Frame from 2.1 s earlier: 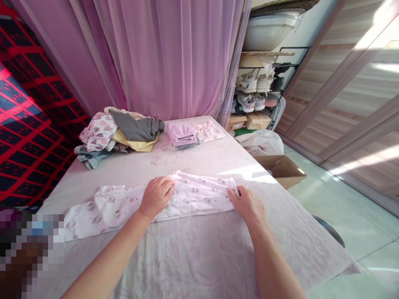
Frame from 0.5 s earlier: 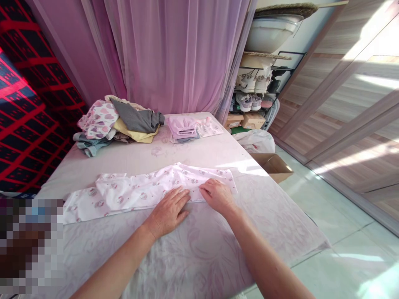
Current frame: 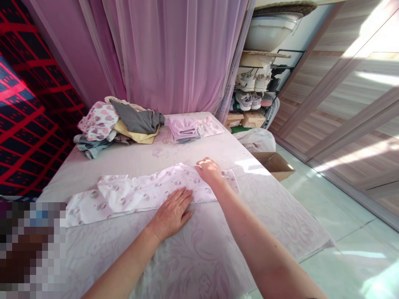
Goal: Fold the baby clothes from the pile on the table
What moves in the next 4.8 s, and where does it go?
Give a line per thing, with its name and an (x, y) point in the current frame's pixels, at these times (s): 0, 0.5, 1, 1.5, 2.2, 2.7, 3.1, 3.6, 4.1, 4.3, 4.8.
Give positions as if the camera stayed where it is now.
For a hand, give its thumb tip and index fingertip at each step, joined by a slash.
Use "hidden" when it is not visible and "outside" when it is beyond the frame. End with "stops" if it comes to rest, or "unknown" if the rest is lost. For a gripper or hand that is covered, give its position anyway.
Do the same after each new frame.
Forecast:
left hand: (191, 212)/(194, 199) (190, 213)/(196, 200) (188, 212)/(194, 200) (201, 209)/(205, 198) (209, 209)/(210, 202) (208, 209)/(211, 202) (207, 209)/(211, 201) (204, 210)/(208, 201) (181, 211)/(185, 198) (149, 202)/(152, 191) (98, 190)/(103, 187)
right hand: (196, 167)/(197, 166) (196, 165)/(197, 164) (201, 194)/(199, 193) (214, 192)/(209, 192) (218, 172)/(218, 174) (215, 176)/(214, 175) (213, 194)/(208, 190) (213, 193)/(210, 187) stops

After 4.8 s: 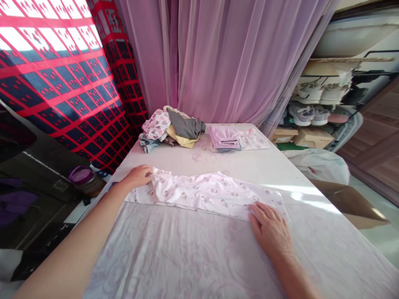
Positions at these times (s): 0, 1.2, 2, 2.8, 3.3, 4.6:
left hand: (149, 177)/(152, 176) (137, 178)/(134, 169) (144, 190)/(146, 190) (138, 201)/(143, 200) (141, 198)/(144, 200) (141, 180)/(137, 183)
right hand: (252, 214)/(249, 207) (252, 214)/(250, 207) (224, 209)/(220, 206) (204, 208)/(201, 212) (215, 193)/(211, 193) (220, 175)/(218, 174)

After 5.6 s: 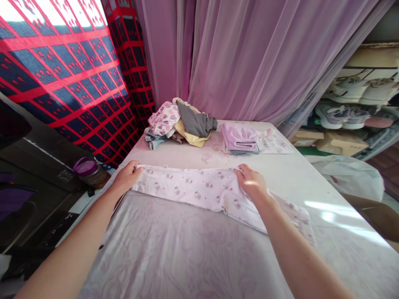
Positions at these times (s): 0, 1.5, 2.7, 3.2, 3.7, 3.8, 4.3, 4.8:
left hand: (141, 168)/(141, 167) (142, 165)/(141, 165) (161, 174)/(162, 166) (161, 174)/(155, 164) (161, 175)/(156, 164) stops
right hand: (236, 170)/(236, 171) (263, 193)/(260, 190) (255, 194)/(252, 192) (231, 173)/(226, 170) (231, 171)/(229, 174) (233, 172)/(231, 174) (214, 172)/(210, 166) (201, 186)/(203, 174)

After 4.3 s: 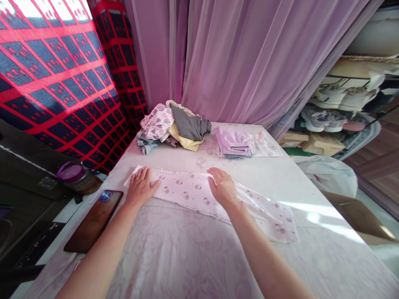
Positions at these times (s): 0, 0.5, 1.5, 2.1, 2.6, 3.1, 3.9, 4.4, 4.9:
pale pink patterned baby pants: (207, 195) (205, 194) (205, 194) (205, 194) (205, 194) (205, 194) (207, 195) (202, 194) (195, 194)
left hand: (157, 181)/(150, 169) (157, 180)/(153, 170) (157, 180)/(151, 170) (155, 178)/(149, 170) (225, 226)/(229, 211) (237, 197)/(238, 189) (230, 205)/(230, 189) (227, 195)/(226, 189) (207, 206)/(207, 191)
right hand: (209, 178)/(205, 171) (196, 192)/(199, 179) (217, 190)/(221, 178) (249, 208)/(246, 197) (262, 194)/(260, 196) (244, 210)/(243, 197) (284, 224)/(289, 224) (256, 226)/(251, 212) (231, 231)/(221, 223)

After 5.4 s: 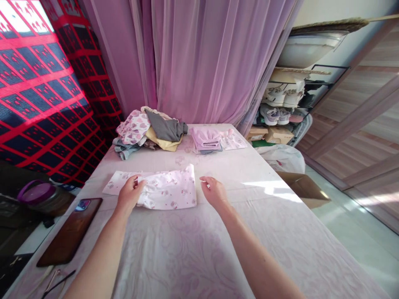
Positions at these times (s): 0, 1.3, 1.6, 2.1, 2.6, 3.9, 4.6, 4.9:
pale pink patterned baby pants: (159, 189) (170, 192) (172, 191) (174, 192) (174, 192) (170, 192) (173, 192) (172, 189)
left hand: (145, 180)/(141, 175) (160, 188)/(165, 177) (173, 192)/(172, 180) (175, 196)/(176, 184) (175, 197)/(176, 186) (160, 191)/(163, 184) (152, 190)/(148, 190) (149, 187)/(146, 184)
right hand: (203, 183)/(198, 179) (176, 194)/(174, 183) (183, 191)/(186, 179) (195, 174)/(193, 170) (199, 168)/(198, 171) (188, 177)/(184, 175) (185, 188)/(181, 190) (185, 188)/(181, 190)

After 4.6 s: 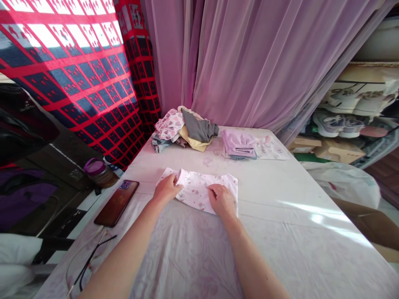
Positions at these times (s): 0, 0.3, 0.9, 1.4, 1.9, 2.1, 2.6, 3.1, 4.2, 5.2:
pale pink patterned baby pants: (199, 191) (198, 188) (198, 187) (199, 185) (196, 185) (197, 186) (197, 187) (200, 189) (207, 198) (206, 205)
left hand: (180, 185)/(176, 184) (177, 181)/(175, 178) (176, 182)/(171, 177) (175, 186)/(172, 179) (174, 186)/(171, 180) (173, 186)/(171, 181) (175, 188)/(172, 182) (175, 188)/(174, 183) (175, 198)/(176, 192) (173, 204)/(174, 198)
right hand: (211, 190)/(206, 191) (211, 190)/(206, 190) (211, 189)/(206, 188) (210, 199)/(208, 194) (205, 203)/(205, 195) (205, 205)/(204, 195) (206, 207)/(203, 198) (207, 207)/(203, 198) (212, 216)/(209, 206) (214, 225)/(209, 214)

